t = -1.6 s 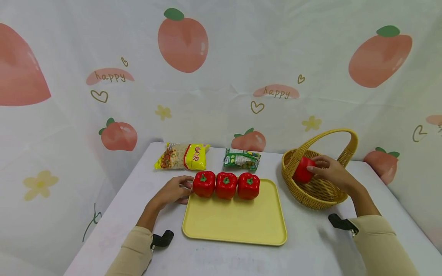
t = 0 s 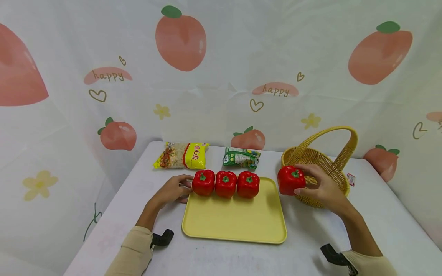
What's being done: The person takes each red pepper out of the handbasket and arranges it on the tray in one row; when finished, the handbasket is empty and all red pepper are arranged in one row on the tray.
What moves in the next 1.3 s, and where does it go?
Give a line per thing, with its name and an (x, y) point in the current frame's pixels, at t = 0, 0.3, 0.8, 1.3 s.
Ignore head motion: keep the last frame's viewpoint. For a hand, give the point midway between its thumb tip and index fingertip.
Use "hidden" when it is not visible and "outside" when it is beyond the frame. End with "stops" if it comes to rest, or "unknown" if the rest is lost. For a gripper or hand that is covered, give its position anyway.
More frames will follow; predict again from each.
red bell pepper: (291, 180) (282, 182) (274, 184) (271, 187)
right hand: (293, 178) (285, 182) (276, 185) (274, 187)

